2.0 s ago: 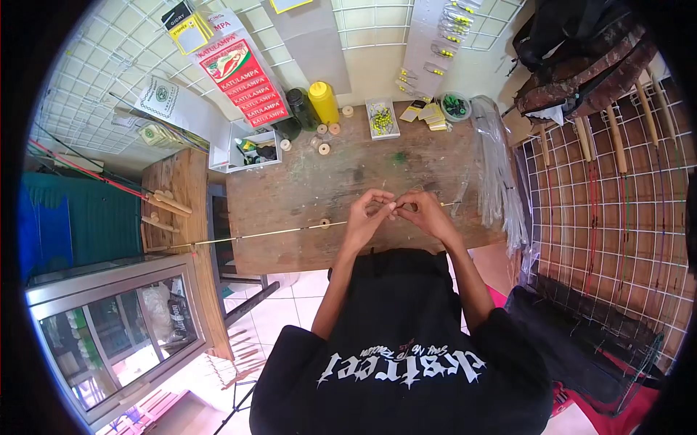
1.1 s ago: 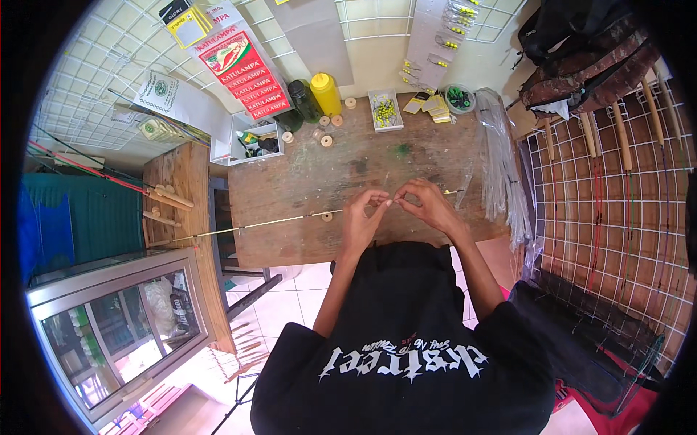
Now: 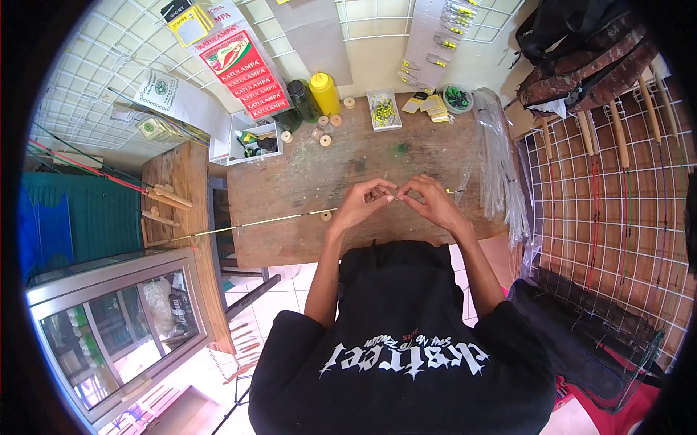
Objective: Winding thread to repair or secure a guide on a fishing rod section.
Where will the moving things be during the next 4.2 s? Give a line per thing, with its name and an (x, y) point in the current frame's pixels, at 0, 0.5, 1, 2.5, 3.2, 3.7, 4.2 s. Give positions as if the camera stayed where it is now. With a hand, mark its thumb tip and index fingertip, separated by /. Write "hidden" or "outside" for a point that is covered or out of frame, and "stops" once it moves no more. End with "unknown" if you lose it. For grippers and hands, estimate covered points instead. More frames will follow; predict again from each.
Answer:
left hand: (390, 199)/(393, 190) (393, 203)/(396, 191) (387, 210)/(385, 193) (382, 206)/(381, 204) (376, 214)/(376, 204) (383, 206)/(382, 201) (381, 195)/(379, 193)
right hand: (405, 199)/(404, 194) (404, 197)/(405, 192) (409, 190)/(411, 189) (392, 210)/(392, 207) (392, 208)/(394, 204) (404, 195)/(405, 191) (408, 195)/(410, 190)

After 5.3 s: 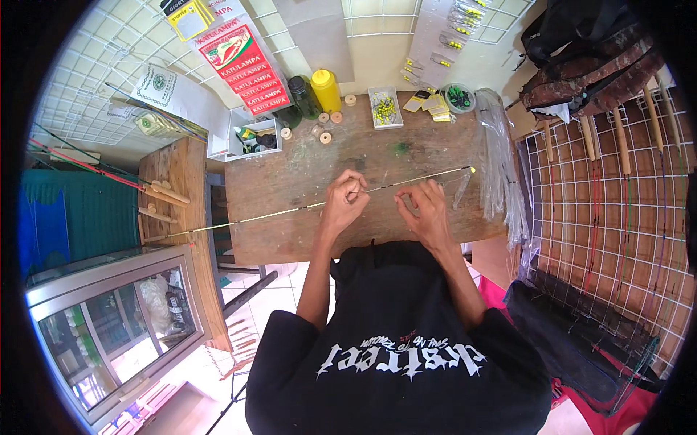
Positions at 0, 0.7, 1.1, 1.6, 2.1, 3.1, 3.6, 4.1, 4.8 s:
left hand: (362, 194)/(349, 197) (363, 199)/(348, 201) (363, 200)/(348, 201) (363, 199)/(348, 201) (364, 199)/(348, 201) (371, 202)/(354, 209) (377, 189)/(374, 188) (384, 191)/(378, 192) (380, 186)/(373, 187)

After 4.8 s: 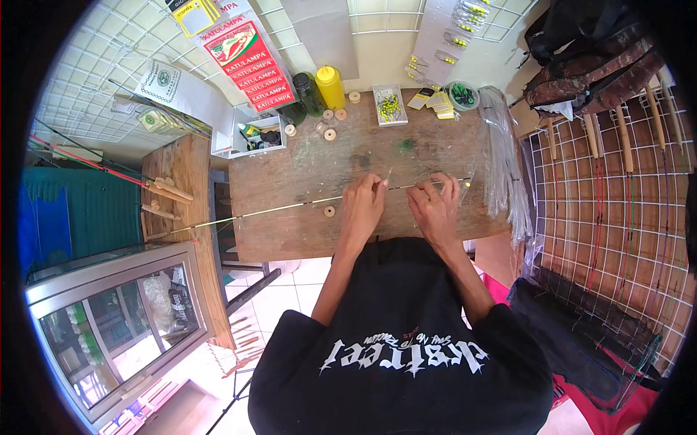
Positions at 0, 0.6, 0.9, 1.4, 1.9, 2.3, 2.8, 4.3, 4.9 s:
left hand: (385, 183)/(378, 184) (383, 173)/(381, 178) (384, 170)/(380, 174) (380, 167)/(378, 172) (379, 169)/(377, 173) (381, 171)/(377, 176) (381, 171)/(379, 176) (398, 188)/(395, 192) (400, 203)/(396, 195)
right hand: (415, 198)/(414, 191) (422, 188)/(421, 181) (444, 174)/(447, 168) (421, 189)/(421, 185) (407, 190)/(406, 181) (402, 188)/(405, 181) (401, 189)/(403, 184) (406, 198)/(406, 194) (406, 202)/(403, 196)

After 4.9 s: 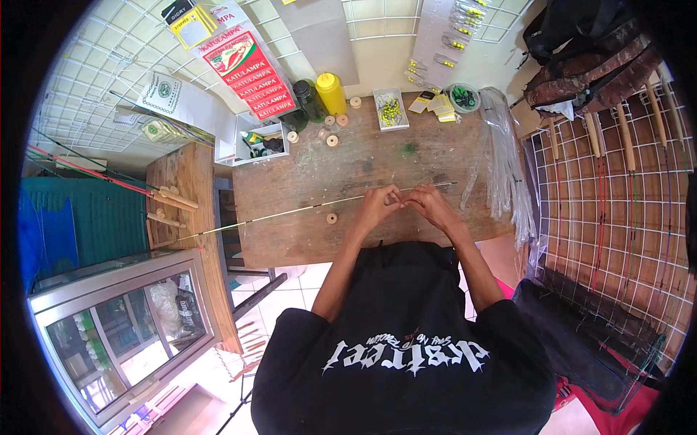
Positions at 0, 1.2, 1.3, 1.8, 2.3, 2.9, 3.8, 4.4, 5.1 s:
left hand: (402, 207)/(398, 199) (393, 192)/(387, 184) (388, 190)/(382, 182) (379, 192)/(374, 186) (374, 191)/(372, 185) (373, 190)/(371, 185) (376, 188)/(373, 184) (304, 201)/(307, 205) (311, 201)/(314, 207)
right hand: (409, 206)/(405, 200) (406, 199)/(405, 194) (407, 198)/(405, 194) (414, 197)/(415, 194) (417, 196)/(417, 193) (417, 197)/(417, 192) (393, 193)/(388, 192) (392, 186)/(389, 185) (395, 184)/(392, 183)

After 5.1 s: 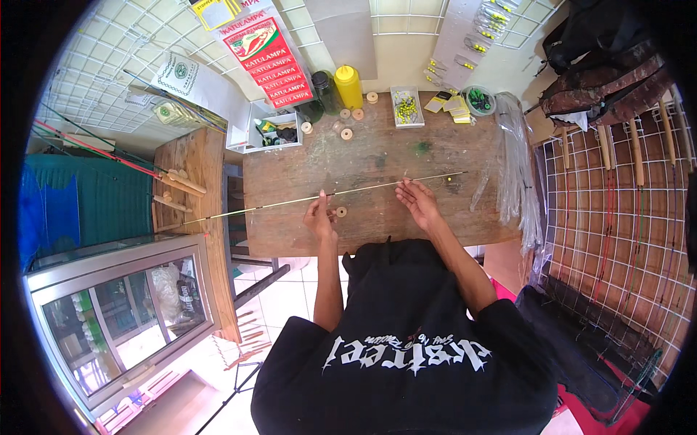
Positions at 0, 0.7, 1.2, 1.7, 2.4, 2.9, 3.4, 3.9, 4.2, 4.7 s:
pale yellow fishing rod with wooden handle: (330, 195) (333, 191) (340, 190) (344, 181) (362, 173) (394, 184) (425, 207) (365, 179) (307, 38) outside
left hand: (322, 193)/(324, 199) (303, 194)/(306, 201) (305, 194)/(306, 199) (339, 186)/(331, 169) (316, 174)/(314, 168) (302, 178)/(302, 170) (306, 171)/(310, 157) (300, 138)/(304, 115) (301, 80)/(299, 49) (284, 14)/outside
right hand: (407, 182)/(404, 181) (410, 181)/(406, 179) (416, 177)/(413, 177) (427, 158)/(423, 157) (457, 136)/(452, 132) (497, 131)/(491, 125) (558, 135)/(550, 113) (523, 122)/(519, 85) (359, 141)/(357, 98) (296, 140)/(293, 104)

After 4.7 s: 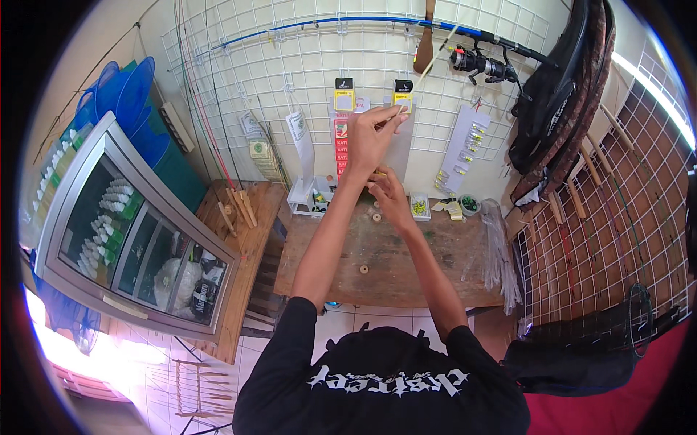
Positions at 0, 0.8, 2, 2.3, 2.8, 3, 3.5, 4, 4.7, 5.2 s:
pale yellow fishing rod with wooden handle: (414, 92) (371, 79) (417, 77) (414, 99) (402, 137) stops
small wooden thread spool: (364, 269) (364, 269) hidden hidden (350, 285) (357, 283) (367, 291) (356, 289) (342, 271) (343, 269)
left hand: (404, 118)/(403, 107) (389, 92)/(385, 81) (373, 281)/(371, 268) (367, 278)/(366, 273) (352, 286)/(349, 279) (359, 285)/(355, 275) (368, 296)/(365, 282) (357, 293)/(356, 279) (334, 270)/(340, 271) (341, 271)/(340, 267)
right hand: (370, 185)/(372, 167) (383, 179)/(383, 172) (402, 177)/(404, 170) (402, 182)/(406, 172) (398, 238)/(405, 230) (373, 276)/(376, 268) (385, 280)/(389, 272) (371, 291)/(367, 284) (376, 287)/(376, 283) (391, 270)/(390, 266)

